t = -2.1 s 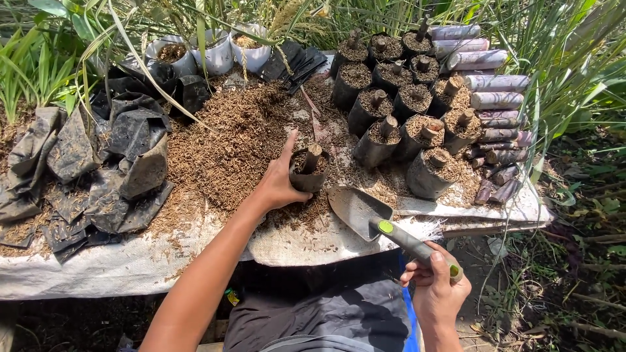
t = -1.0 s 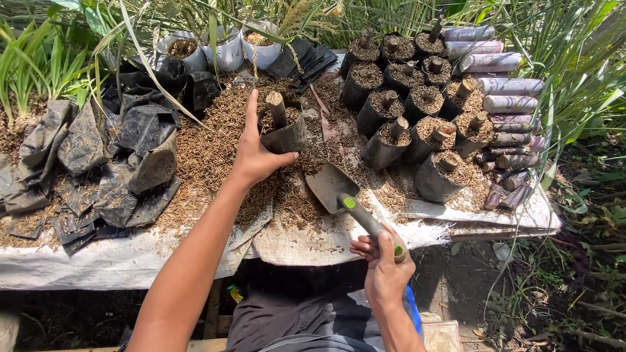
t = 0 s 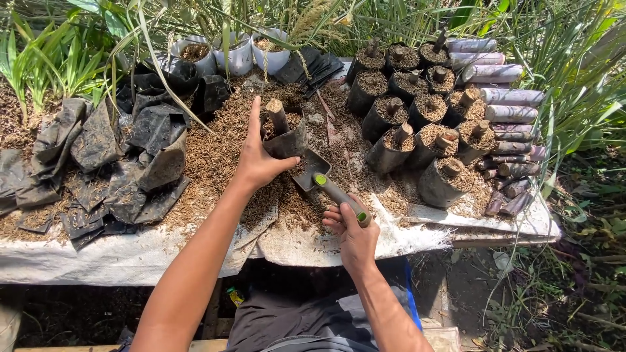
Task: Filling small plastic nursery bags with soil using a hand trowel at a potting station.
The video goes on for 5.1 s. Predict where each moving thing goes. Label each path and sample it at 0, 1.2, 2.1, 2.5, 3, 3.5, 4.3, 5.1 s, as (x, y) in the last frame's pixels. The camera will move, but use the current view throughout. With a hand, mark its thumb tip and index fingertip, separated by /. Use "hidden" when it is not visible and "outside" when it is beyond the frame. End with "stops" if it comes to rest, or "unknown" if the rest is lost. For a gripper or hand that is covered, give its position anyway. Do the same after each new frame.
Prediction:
hand trowel with grey and green handle: (322, 182) (396, 156) (382, 137) (380, 143) (365, 146) (373, 140) (365, 144) (374, 146)
black nursery bag with soil and a cutting: (284, 134) (310, 168) (317, 168) (321, 169) stops
left hand: (297, 160)/(255, 93) (320, 187)/(286, 136) (327, 184)/(296, 142) (323, 185)/(299, 146) (323, 187)/(297, 149) (325, 187)/(297, 151) (327, 188)/(298, 150) (340, 185)/(320, 143)
right hand: (345, 206)/(349, 194) (453, 158)/(440, 165) (426, 100)/(424, 123) (417, 98)/(419, 125) (395, 97)/(396, 126) (394, 99)/(399, 124) (387, 104)/(389, 126) (398, 110)/(400, 131)

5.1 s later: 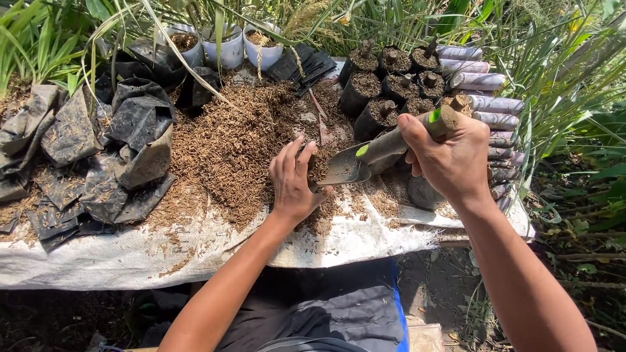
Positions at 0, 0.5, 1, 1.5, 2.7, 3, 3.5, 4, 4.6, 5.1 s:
hand trowel with grey and green handle: (376, 150) (376, 139) (369, 149) (391, 142) (377, 129) (366, 82) (354, 113) (340, 137) (346, 142) (338, 142)
black nursery bag with soil and a cutting: (316, 171) (314, 170) (312, 172) (311, 171) (309, 171) (310, 171) (308, 176) (309, 179) (305, 177) (303, 176)
left hand: (334, 186)/(315, 143) (334, 186)/(308, 143) (333, 187)/(305, 143) (329, 189)/(303, 144) (320, 193)/(301, 147) (321, 195)/(303, 146) (318, 194)/(303, 146) (318, 194)/(306, 146) (308, 198)/(300, 142) (308, 197)/(296, 146)
right hand: (401, 115)/(403, 136) (398, 119)/(396, 128) (393, 139)/(389, 136) (449, 161)/(441, 152) (361, 180)/(364, 168) (336, 136)/(345, 119) (317, 154)/(330, 132) (316, 165)/(327, 151) (318, 166)/(323, 151) (313, 168)/(317, 154)

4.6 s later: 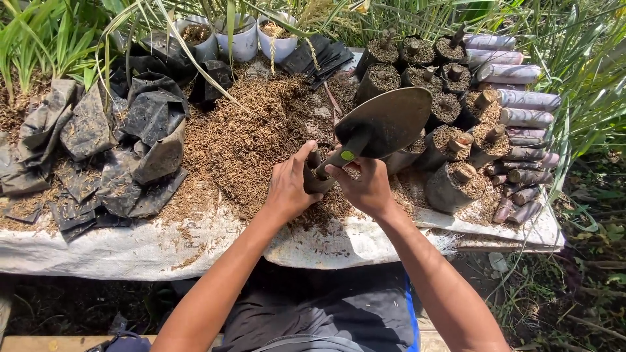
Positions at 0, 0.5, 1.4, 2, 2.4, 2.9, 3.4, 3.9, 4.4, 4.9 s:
hand trowel with grey and green handle: (359, 142) (351, 141) (368, 122) (360, 112) (360, 104) (348, 101) (358, 109) (366, 119) (376, 119) (362, 103)
left hand: (318, 197)/(311, 140) (318, 197)/(307, 143) (318, 196)/(312, 145) (317, 196)/(316, 146) (318, 196)/(323, 147) stops
right hand: (329, 167)/(335, 151) (323, 169)/(328, 154) (338, 149)/(343, 139) (329, 140)/(332, 125) (331, 134)/(334, 115) (328, 138)/(328, 113) (333, 142)/(340, 121) (339, 153)/(346, 133) (351, 151)/(358, 133) (334, 133)/(338, 112)

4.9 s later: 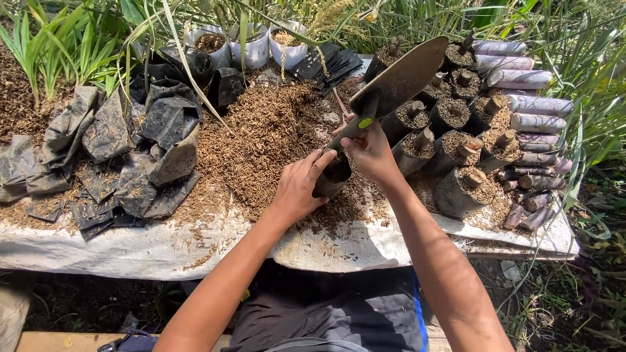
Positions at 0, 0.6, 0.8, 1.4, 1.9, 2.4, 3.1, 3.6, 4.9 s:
hand trowel with grey and green handle: (372, 109) (353, 97) (358, 95) (365, 94) (349, 110) (335, 120) (392, 113) (373, 145) (390, 129)
left hand: (326, 201)/(334, 152) (328, 204)/(331, 151) (330, 203)/(332, 149) (336, 203)/(344, 150) (343, 202)/(350, 155) (344, 202)/(342, 150) (336, 201)/(335, 152) (335, 206)/(337, 151) (336, 202)/(340, 145)
right hand: (343, 138)/(348, 117) (330, 130)/(331, 119) (336, 127)/(336, 112) (342, 123)/(340, 108) (337, 138)/(331, 127) (329, 149)/(325, 138) (358, 137)/(363, 124) (342, 172)/(345, 157) (357, 149)/(366, 138)

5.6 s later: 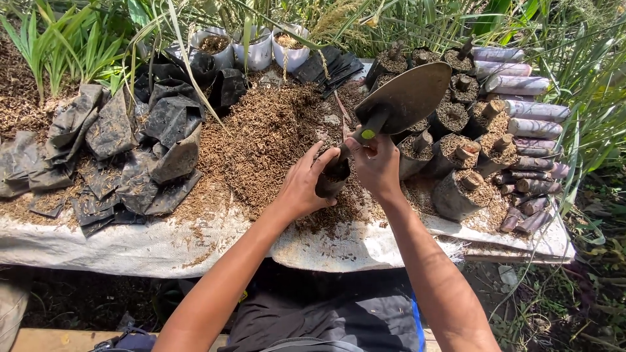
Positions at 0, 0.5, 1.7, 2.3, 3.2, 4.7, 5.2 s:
hand trowel with grey and green handle: (379, 118) (362, 108) (349, 96) (362, 96) (378, 136) (356, 95) (330, 112)
left hand: (331, 202)/(337, 148) (334, 206)/(339, 150) (335, 202)/(339, 148) (333, 203)/(336, 150) (334, 202)/(337, 150) (336, 197)/(346, 153) (339, 197)/(347, 156)
right hand: (349, 139)/(358, 131) (337, 136)/(340, 122) (334, 123)/(333, 113) (344, 126)/(345, 112) (355, 161)/(361, 145) (338, 127)/(345, 113) (319, 143)/(328, 131)

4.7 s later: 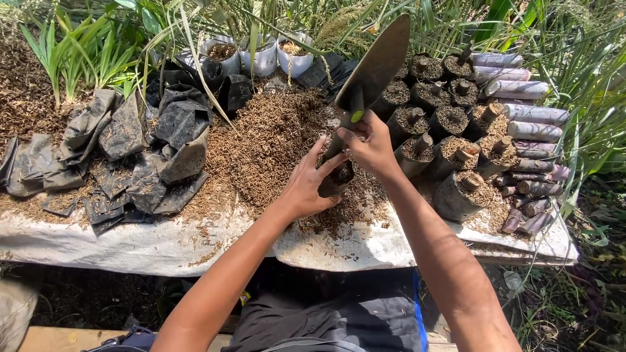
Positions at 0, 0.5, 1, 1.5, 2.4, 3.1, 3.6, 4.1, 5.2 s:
hand trowel with grey and green handle: (358, 99) (333, 115) (330, 119) (337, 116) (381, 156) (365, 159) (384, 138) (397, 119) (397, 159)
left hand: (339, 197)/(348, 154) (342, 196)/(349, 157) (344, 195)/(348, 159) (334, 198)/(345, 159) (335, 196)/(346, 154) (333, 197)/(342, 151) (334, 197)/(344, 151) (329, 201)/(336, 152) (334, 200)/(311, 139)
right hand: (341, 129)/(347, 116) (322, 144)/(330, 133) (319, 150)/(328, 138) (324, 147)/(332, 135) (349, 172)/(362, 159) (341, 177)/(353, 166) (356, 160)/(368, 149) (366, 140)/(379, 130) (378, 187)/(388, 181)

